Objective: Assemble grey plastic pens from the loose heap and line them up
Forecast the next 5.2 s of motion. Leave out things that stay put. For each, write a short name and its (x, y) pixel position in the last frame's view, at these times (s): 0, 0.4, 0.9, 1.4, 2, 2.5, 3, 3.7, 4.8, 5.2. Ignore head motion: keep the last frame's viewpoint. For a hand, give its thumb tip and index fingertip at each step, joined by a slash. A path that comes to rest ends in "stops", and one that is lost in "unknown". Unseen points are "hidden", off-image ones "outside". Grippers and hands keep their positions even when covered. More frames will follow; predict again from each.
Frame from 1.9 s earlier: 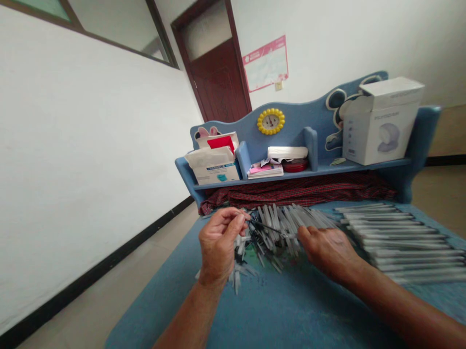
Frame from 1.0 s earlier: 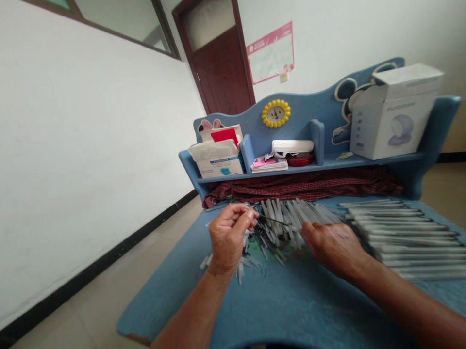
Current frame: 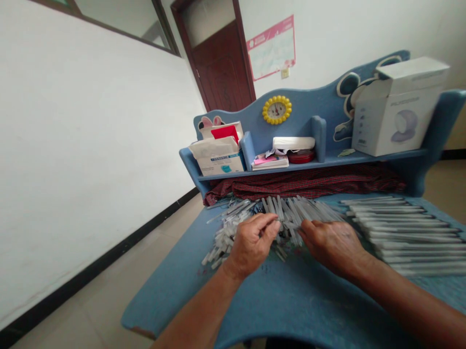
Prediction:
left hand: (277, 224)/(281, 221) (265, 235)/(267, 238) (266, 235)/(266, 238) (271, 219)/(272, 221) (279, 221)/(280, 219) (284, 226)/(284, 223) (284, 229)/(286, 226) (285, 231)/(286, 228) (289, 236)/(286, 227) (286, 233)/(286, 232)

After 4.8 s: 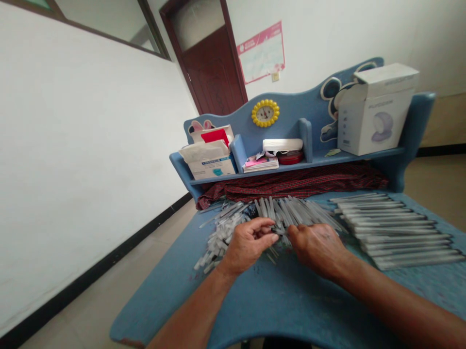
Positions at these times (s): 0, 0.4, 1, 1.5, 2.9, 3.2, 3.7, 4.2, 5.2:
left hand: (278, 237)/(275, 228) (276, 234)/(275, 233) (279, 238)/(276, 230) (278, 238)/(276, 232) (277, 237)/(275, 242) (278, 235)/(273, 246) (276, 237)/(275, 245) (265, 229)/(263, 237) (241, 237)/(245, 240)

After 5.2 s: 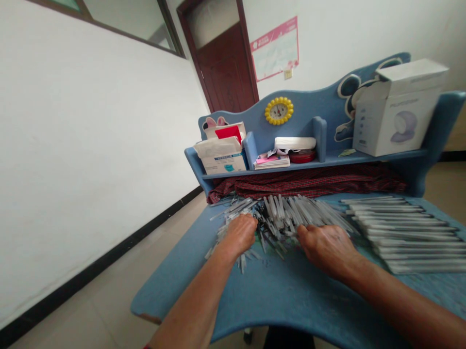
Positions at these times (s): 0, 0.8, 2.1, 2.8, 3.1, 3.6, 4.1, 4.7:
grey plastic pen barrel: (294, 233) (294, 232) (322, 203) (325, 197) (318, 202) (309, 212) stops
small grey pen tip: hidden hidden (275, 224) (278, 224) (283, 228) (284, 231) stops
left hand: (250, 230)/(253, 233) (247, 233)/(251, 234) (278, 226)/(278, 223) (279, 231)/(281, 227) (283, 235)/(286, 232) (287, 234)/(289, 236) (292, 240)/(291, 242) (289, 238)/(288, 236)
right hand: (307, 236)/(306, 241) (308, 235)/(305, 241) (307, 209)/(304, 209) (319, 193)/(315, 202) (314, 198)/(311, 207) (304, 208)/(301, 217) stops

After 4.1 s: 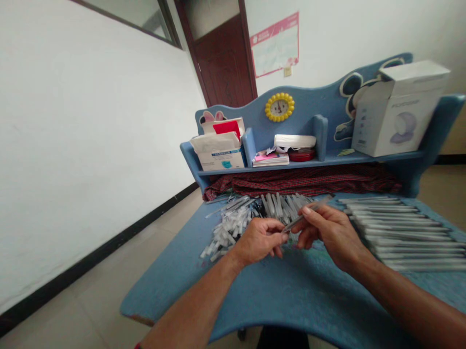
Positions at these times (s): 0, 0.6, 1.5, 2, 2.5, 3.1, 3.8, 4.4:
left hand: (291, 239)/(289, 241) (288, 237)/(287, 235) (289, 239)/(287, 232) (287, 234)/(287, 232) (290, 233)/(287, 234) (290, 231)/(288, 233) (290, 229)/(286, 244) (284, 223)/(278, 239)
right hand: (304, 209)/(300, 217) (305, 208)/(302, 218) (302, 210)/(302, 217) (302, 211)/(302, 216) (303, 212)/(303, 216) (304, 212)/(304, 217) (302, 214)/(301, 217) (298, 213)/(298, 230)

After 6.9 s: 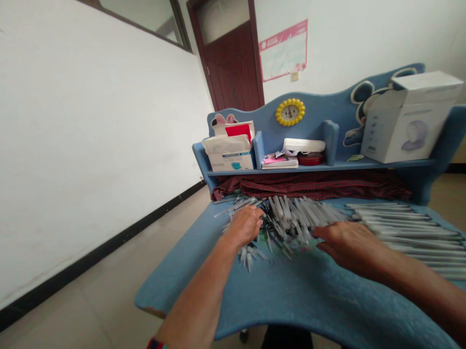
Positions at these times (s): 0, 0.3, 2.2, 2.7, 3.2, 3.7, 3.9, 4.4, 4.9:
thin black pen refill: hidden hidden hidden hidden hidden (274, 211) (276, 211) (276, 212) (266, 206)
grey plastic pen barrel: hidden hidden hidden hidden hidden hidden hidden (304, 226) (329, 216)
left hand: (261, 223)/(262, 223) (278, 226)/(284, 222) (284, 244)/(291, 248) (285, 248)/(283, 254) (292, 237)/(289, 244) (264, 196)/(259, 198) (259, 192)/(253, 196) (263, 194)/(257, 196) (249, 192)/(245, 194)
right hand: (324, 242)/(322, 244) (309, 239)/(311, 247) (318, 228)/(312, 231) (318, 231)/(311, 233) (319, 232)/(312, 235) (322, 232)/(318, 239) (322, 233)/(318, 239) (318, 231)/(319, 239) (329, 220)/(316, 215)

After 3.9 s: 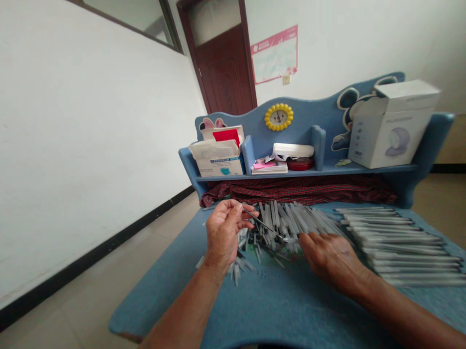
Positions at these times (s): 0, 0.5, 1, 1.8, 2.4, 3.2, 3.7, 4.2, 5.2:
thin black pen refill: (262, 224) (263, 225) (254, 217) (254, 217) (268, 225) hidden hidden hidden hidden
grey plastic pen barrel: hidden (294, 236) (316, 229) (298, 232) (296, 231) (295, 234) (293, 227) (291, 234) (294, 237)
left hand: (244, 205)/(240, 207) (248, 206)/(243, 208) (235, 203)/(232, 205) (236, 204)/(233, 206) (265, 220)/(263, 223) (268, 224)/(275, 225) (264, 227)/(268, 225) (271, 232)/(272, 231) (272, 264)/(276, 262)
right hand: (311, 243)/(307, 250) (307, 242)/(308, 250) (316, 234)/(303, 228) (316, 229)/(296, 228) (307, 229)/(296, 230) (302, 238)/(298, 241) (299, 239)/(302, 219) (303, 241)/(295, 230) (303, 243)/(299, 242)

